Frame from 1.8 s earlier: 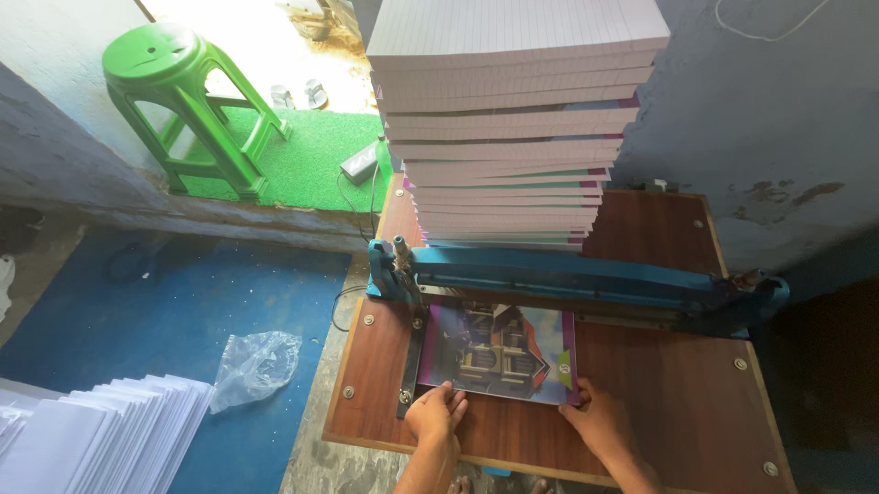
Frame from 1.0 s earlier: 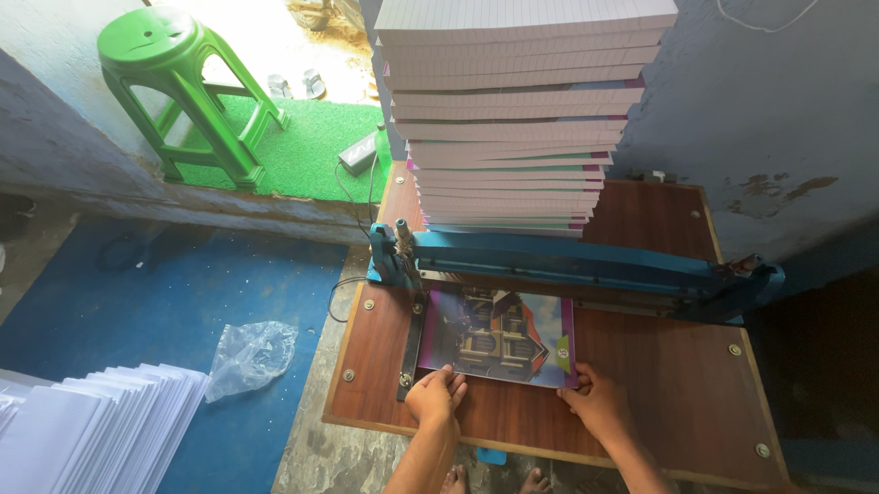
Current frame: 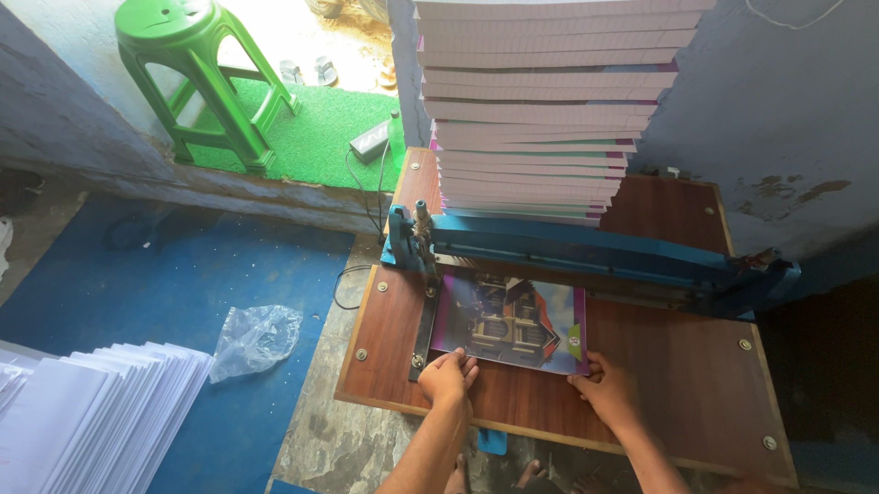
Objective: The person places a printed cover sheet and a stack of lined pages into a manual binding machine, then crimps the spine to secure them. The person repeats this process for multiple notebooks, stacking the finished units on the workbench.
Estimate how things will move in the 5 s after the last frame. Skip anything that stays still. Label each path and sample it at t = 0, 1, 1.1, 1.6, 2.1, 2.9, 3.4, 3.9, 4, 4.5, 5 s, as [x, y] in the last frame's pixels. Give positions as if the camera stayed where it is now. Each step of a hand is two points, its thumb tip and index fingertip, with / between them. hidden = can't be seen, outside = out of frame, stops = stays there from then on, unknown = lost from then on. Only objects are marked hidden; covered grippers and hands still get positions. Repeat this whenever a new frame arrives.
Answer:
right hand: [570, 377]/[586, 353] [571, 375]/[582, 356] [580, 364]/[583, 351] [586, 365]/[584, 355] [585, 363]/[584, 357] [572, 394]/[585, 358] [571, 380]/[580, 358] [571, 378]/[582, 356] [572, 380]/[584, 349] [573, 383]/[579, 351] [551, 384]/[564, 367]

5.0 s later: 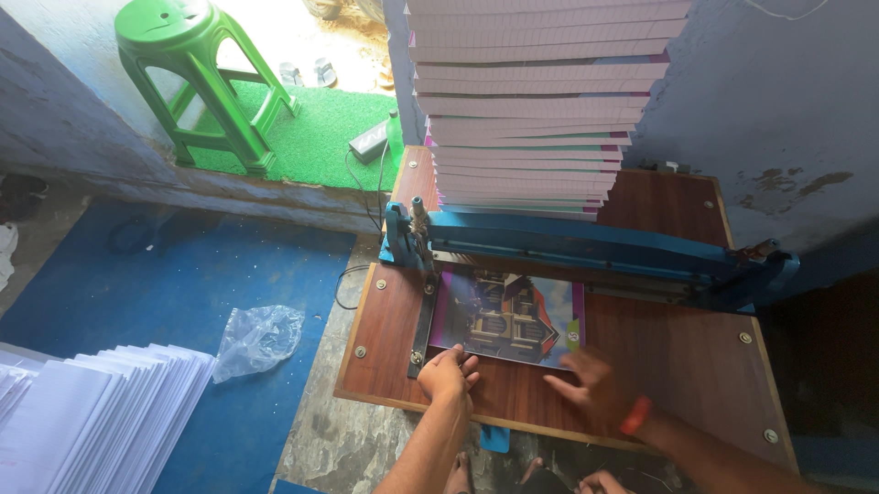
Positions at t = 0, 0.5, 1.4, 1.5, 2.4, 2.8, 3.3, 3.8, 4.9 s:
right hand: [549, 381]/[562, 363] [521, 367]/[539, 368] [522, 368]/[546, 361] [522, 368]/[546, 363] [521, 367]/[527, 327] [523, 373]/[512, 364] [520, 370]/[518, 364] [533, 393]/[542, 384] [515, 375]/[514, 382]

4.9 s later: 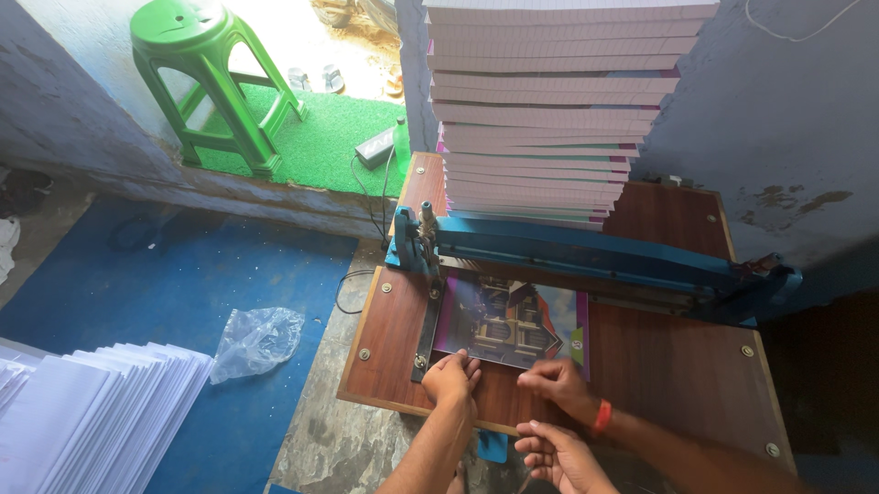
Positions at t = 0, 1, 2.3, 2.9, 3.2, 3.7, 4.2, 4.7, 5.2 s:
right hand: [522, 378]/[520, 385] [524, 377]/[527, 371] [514, 361]/[509, 368] [564, 370]/[556, 375] [565, 370]/[557, 375] [567, 370]/[557, 375] [575, 370]/[565, 377] stops

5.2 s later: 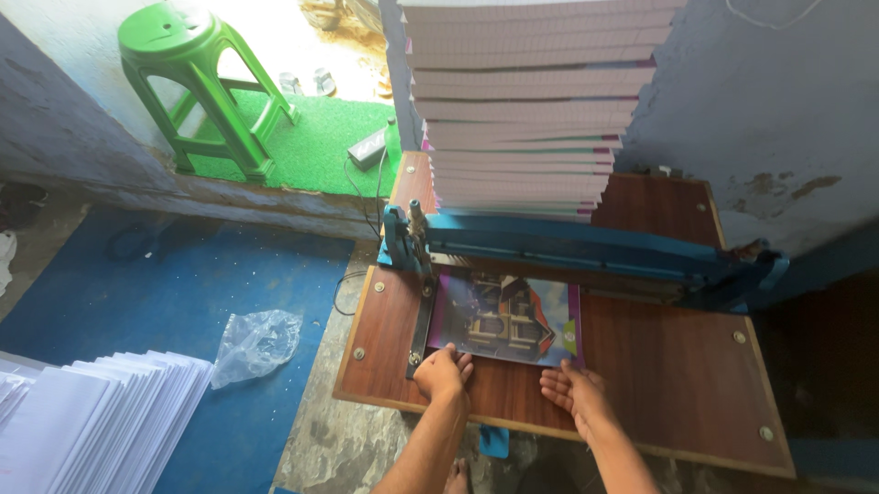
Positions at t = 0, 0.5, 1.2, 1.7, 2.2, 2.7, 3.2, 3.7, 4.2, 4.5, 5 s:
lined pages with purple house-print cover: [504, 318] [504, 314] [503, 309] [503, 311] [504, 310] [513, 311] [524, 312] [526, 326] [568, 323] [663, 312] [712, 315]
left hand: [449, 345]/[455, 346] [448, 343]/[454, 344] [448, 342]/[453, 342] [448, 342]/[454, 342] [449, 342]/[455, 344] [518, 375]/[516, 339] [525, 353]/[535, 328] [529, 373]/[540, 349] [559, 351]/[572, 330] [600, 340]/[635, 303] [647, 286]/[652, 279]
right hand: [565, 359]/[556, 367] [565, 357]/[555, 366] [564, 356]/[554, 366] [564, 355]/[554, 364] [565, 356]/[555, 364] [568, 358]/[558, 365] [581, 354]/[570, 359] [587, 377]/[574, 381] [616, 373]/[593, 370] [646, 369]/[631, 351] [708, 378]/[691, 364]

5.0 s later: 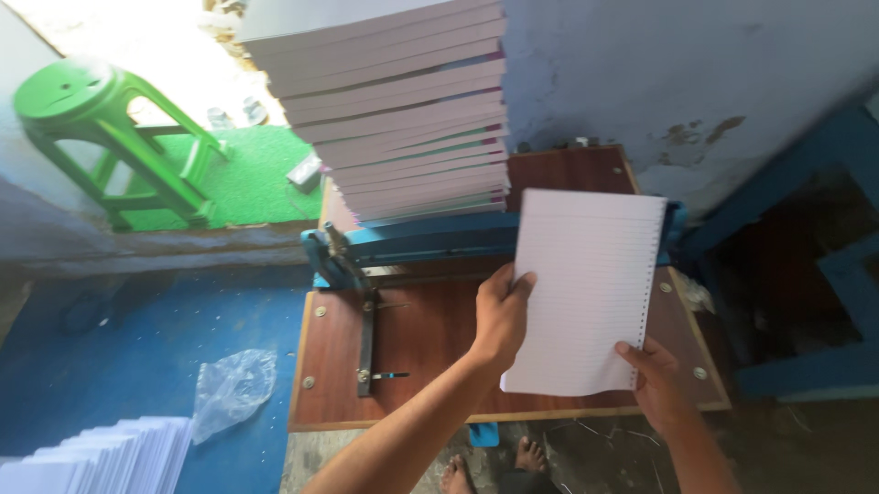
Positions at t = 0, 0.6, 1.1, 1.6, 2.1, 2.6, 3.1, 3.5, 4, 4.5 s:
lined pages with purple house-print cover: [585, 292] [657, 349] [669, 334] [667, 334] [610, 297] stops
bundle of white lined sheets: [343, 11] [343, 11] [343, 11] [343, 11] [343, 11] [343, 11] [343, 11] [343, 11] outside outside
left hand: [531, 275]/[539, 266] [600, 329]/[590, 327] [612, 318]/[599, 316] [602, 303]/[596, 309] [529, 246]/[528, 253] [421, 136]/[418, 139] [346, 24]/outside [360, 44]/[352, 24] [359, 43]/[350, 21] [364, 13]/outside
right hand: [620, 345]/[609, 334] [701, 385]/[698, 382] [707, 367]/[717, 371] [703, 372]/[745, 358] [696, 295]/[718, 286] [506, 103]/[517, 83] [429, 21]/outside [424, 34]/[422, 6] [425, 16]/[432, 1] outside

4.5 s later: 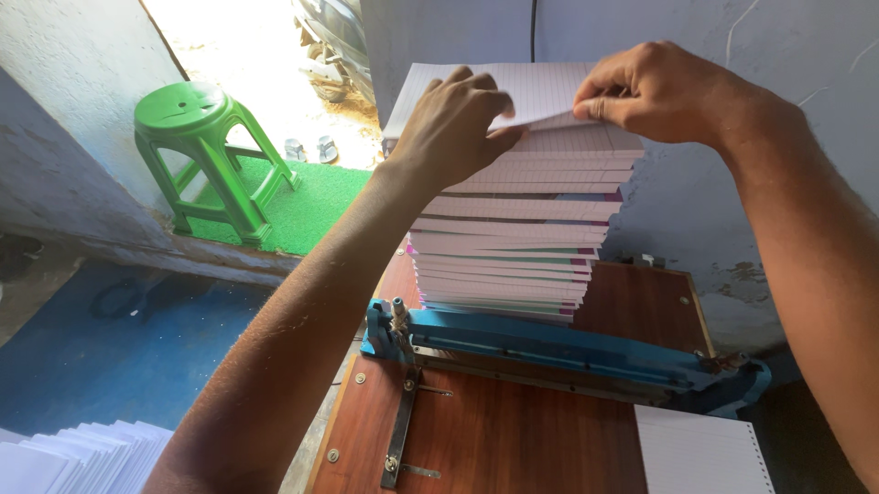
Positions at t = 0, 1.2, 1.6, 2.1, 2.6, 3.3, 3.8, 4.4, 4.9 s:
bundle of white lined sheets: [522, 96] [527, 78] [557, 26] [607, 87] [543, 359] [522, 411] stops
left hand: [525, 134]/[509, 116] [429, 98]/[419, 70] [439, 3]/[432, 9] [463, 34]/[437, 41] [460, 337]/[459, 324] [454, 407]/[453, 388] [455, 395]/[456, 389] [454, 386]/[455, 384] [450, 392]/[452, 383]
right hand: [588, 112]/[584, 103] [625, 75]/[624, 66] [721, 9]/[718, 11] [818, 53]/[821, 43] [657, 367]/[654, 354] [599, 417]/[601, 385] [593, 414]/[591, 400] [596, 407]/[595, 396] [617, 420]/[608, 414]

